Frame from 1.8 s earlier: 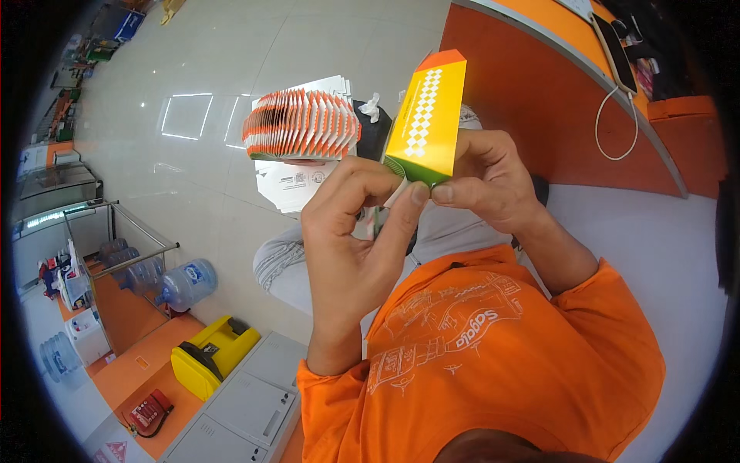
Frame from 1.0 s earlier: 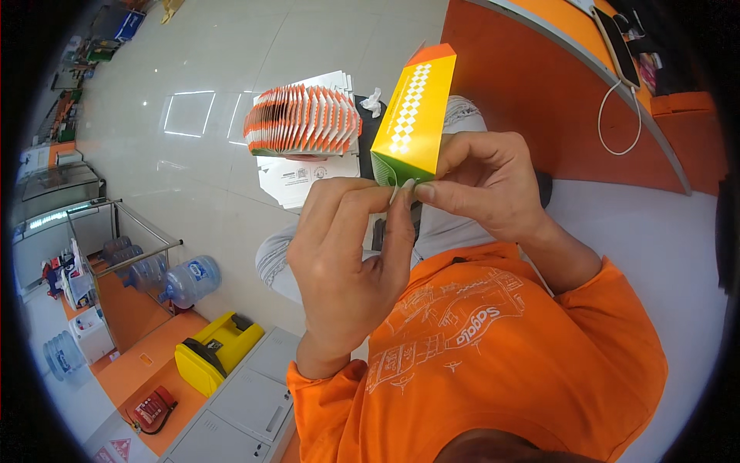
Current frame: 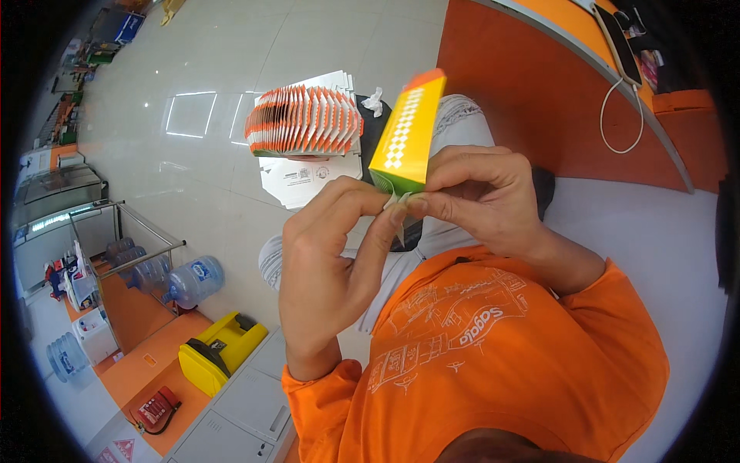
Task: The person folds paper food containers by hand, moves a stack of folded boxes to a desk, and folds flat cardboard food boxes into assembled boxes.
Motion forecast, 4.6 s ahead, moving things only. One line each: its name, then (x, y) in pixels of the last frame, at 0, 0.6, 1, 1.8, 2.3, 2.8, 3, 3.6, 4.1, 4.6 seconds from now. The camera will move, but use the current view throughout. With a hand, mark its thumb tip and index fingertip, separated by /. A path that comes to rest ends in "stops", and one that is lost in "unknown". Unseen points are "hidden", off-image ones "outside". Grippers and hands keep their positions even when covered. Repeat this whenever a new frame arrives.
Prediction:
colorful printed paper food box: (407, 145) (418, 152) (427, 156) (354, 187) (339, 193) (343, 203) (350, 196) (343, 223) (381, 189) (329, 226)
left hand: (395, 214)/(386, 211) (404, 222)/(393, 206) (382, 201)/(374, 176) (371, 203)/(364, 199) (376, 216)/(368, 209) (385, 231)/(379, 227) (394, 228)/(384, 220) (384, 219)/(378, 203) (399, 243)/(383, 225) (292, 250)/(256, 232)
right hand: (422, 213)/(419, 198) (419, 207)/(408, 195) (393, 174)/(391, 173) (415, 199)/(415, 190) (404, 209)/(396, 193) (405, 225)/(406, 211) (409, 217)/(410, 208) (411, 211)/(408, 199) (414, 127)/(421, 128) (383, 202)/(374, 172)

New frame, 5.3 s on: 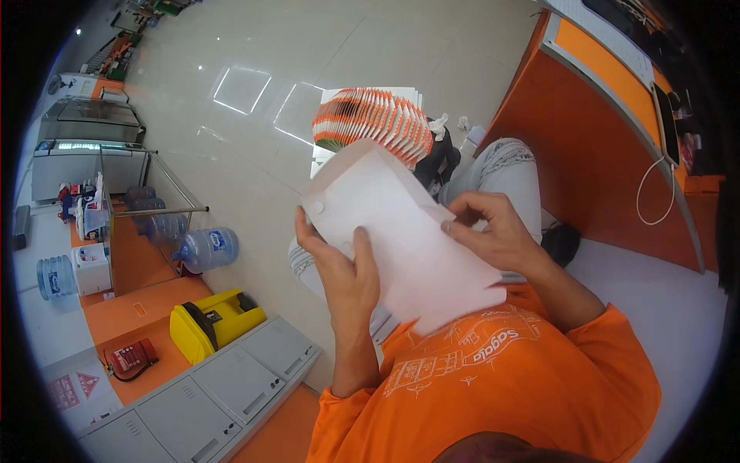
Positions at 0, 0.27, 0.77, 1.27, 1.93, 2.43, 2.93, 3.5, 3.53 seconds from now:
colorful printed paper food box: (399, 237) (410, 225) (448, 246) (443, 202) (470, 241) (466, 268) (484, 261) (494, 262) (494, 260)
left hand: (356, 231)/(303, 209) (409, 242)/(405, 229) (398, 240)/(392, 239) (416, 250)/(415, 249) (433, 270)/(430, 266) (425, 275)/(426, 282) (434, 296)/(437, 296) (440, 291)/(441, 291) (439, 292)/(440, 292)
right hand: (448, 227)/(453, 222) (457, 222)/(458, 213) (434, 253)/(436, 249) (442, 226)/(446, 230) (463, 237)/(465, 248) (446, 275)/(447, 272) (446, 292)/(444, 277) (457, 284)/(452, 270) (460, 281)/(453, 269)

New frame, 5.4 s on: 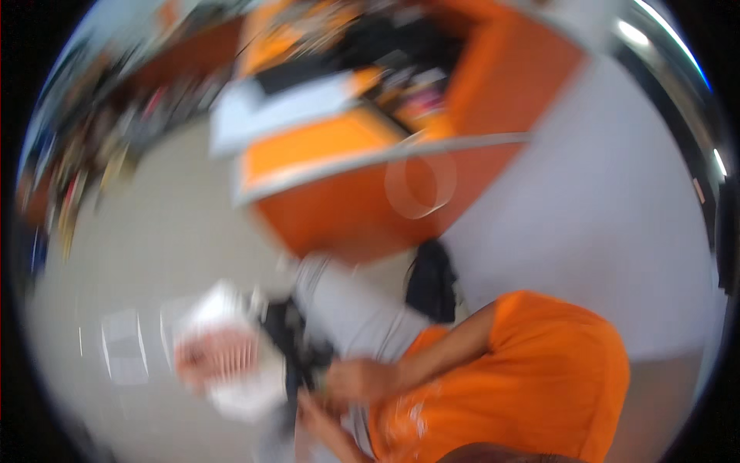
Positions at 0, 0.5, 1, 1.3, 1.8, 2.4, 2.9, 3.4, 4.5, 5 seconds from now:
colorful printed paper food box: (324, 396) (324, 378) (291, 422) (305, 459) (310, 451) (323, 452) (320, 422) (300, 396) (326, 432) (317, 429)
left hand: (298, 393)/(324, 399) (316, 377)/(314, 372) (326, 395)/(322, 390) (330, 419)/(316, 413) (341, 420)/(329, 421) (348, 426)/(326, 422) (332, 405)/(320, 393) (331, 429)/(316, 419) (307, 419)/(284, 413) (277, 436)/(276, 414)
right hand: (342, 400)/(339, 395) (321, 362)/(325, 359) (331, 383)/(331, 383) (327, 407)/(329, 406) (331, 412)/(334, 406) (343, 410)/(333, 408) (324, 397)/(313, 387) (324, 396)/(305, 375) (299, 399)/(283, 401) (263, 394)/(256, 388)

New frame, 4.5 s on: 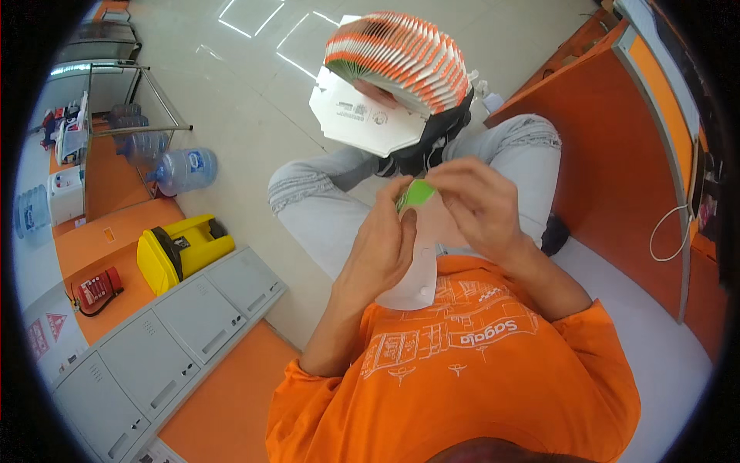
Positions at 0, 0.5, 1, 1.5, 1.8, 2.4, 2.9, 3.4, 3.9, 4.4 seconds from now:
colorful printed paper food box: (416, 243) (420, 234) (431, 232) (421, 266) (412, 226) (426, 232) (424, 235) (438, 239) (436, 253) (437, 238)
left hand: (413, 211)/(402, 181) (380, 194)/(388, 171) (393, 224)/(396, 180) (409, 224)/(415, 228) (376, 182)/(392, 203) (391, 188)/(400, 220) (383, 193)/(396, 206) (401, 188)/(406, 204) (393, 192)/(377, 155) (409, 207)/(407, 214)
right hand: (442, 192)/(435, 176) (434, 149)/(433, 135) (459, 138)/(455, 133) (420, 155)/(421, 145) (497, 158)/(487, 142) (469, 213)/(441, 203) (441, 199)/(441, 216) (481, 163)/(466, 164) (461, 178)/(451, 155) (448, 185)/(439, 161)

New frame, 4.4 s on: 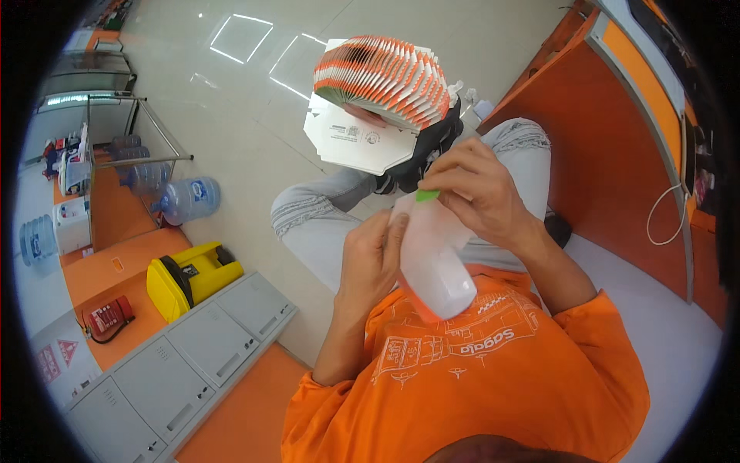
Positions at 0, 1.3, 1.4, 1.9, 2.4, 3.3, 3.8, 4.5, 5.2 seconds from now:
colorful printed paper food box: (432, 249) (461, 219) (465, 219) (470, 204) (470, 210) (468, 213) (450, 251) (450, 252) (449, 222)
left hand: (404, 221)/(403, 227) (433, 238)/(431, 233) (434, 235)/(430, 231) (437, 237)/(429, 233) (439, 234)/(427, 234) (423, 251)/(422, 236) (426, 245)/(421, 242) (428, 249)/(421, 246) (435, 246)/(435, 228)
right hand: (439, 197)/(428, 175) (456, 237)/(450, 215) (460, 241)/(452, 218) (453, 246)/(447, 213) (451, 243)/(447, 214) (447, 239)/(443, 214) (447, 249)/(444, 230) (447, 246)/(437, 230) (452, 235)/(448, 218)

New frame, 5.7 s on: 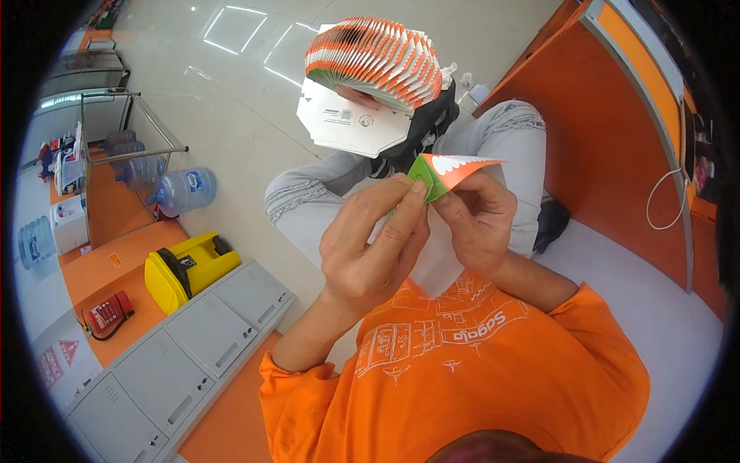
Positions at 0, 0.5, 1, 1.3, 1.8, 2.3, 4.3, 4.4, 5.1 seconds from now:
colorful printed paper food box: (439, 214) (428, 224) (386, 230) (389, 242) (397, 223) (402, 228) (402, 231) (401, 231) (396, 217)
left hand: (412, 204)/(420, 184) (405, 190)/(414, 165) (331, 175)/(325, 163) (337, 190)/(332, 181) (337, 186)/(329, 180) (398, 199)/(399, 199) (397, 206)/(400, 189) (399, 205)/(402, 188) (396, 205)/(407, 187)
right hand: (437, 199)/(434, 179) (426, 180)/(424, 167) (436, 207)/(453, 185) (421, 214)/(445, 177) (442, 189)/(446, 180) (435, 194)/(438, 187) (409, 222)/(413, 204) (410, 220)/(414, 202) (414, 217)/(412, 196)

